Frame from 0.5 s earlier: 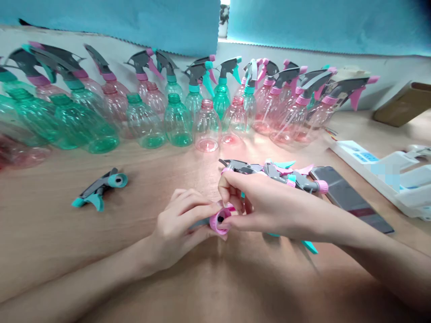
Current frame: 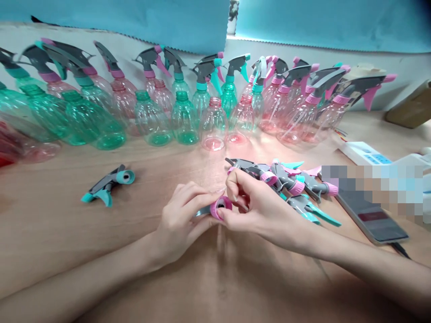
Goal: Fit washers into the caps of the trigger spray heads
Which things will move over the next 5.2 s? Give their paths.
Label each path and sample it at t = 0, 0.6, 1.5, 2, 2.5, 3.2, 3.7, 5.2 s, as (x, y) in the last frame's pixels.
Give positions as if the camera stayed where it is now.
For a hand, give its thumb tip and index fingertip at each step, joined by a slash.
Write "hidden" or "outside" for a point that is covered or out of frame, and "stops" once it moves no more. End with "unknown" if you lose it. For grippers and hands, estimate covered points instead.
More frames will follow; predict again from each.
white washer: (221, 207) (222, 207) (227, 207) (232, 207) (232, 203) (232, 205) (229, 205) (223, 207)
left hand: (223, 217)/(225, 200) (223, 215)/(224, 203) (222, 211)/(225, 203) (224, 213)/(223, 210) (224, 211)/(226, 198) (220, 209)/(223, 194) (223, 212)/(225, 195) (227, 217)/(225, 200)
right hand: (220, 215)/(239, 200) (224, 213)/(239, 203) (230, 211)/(236, 204) (236, 218)/(231, 208) (237, 201)/(239, 202) (234, 208)/(252, 221) (237, 207)/(244, 223) (238, 207)/(230, 208)

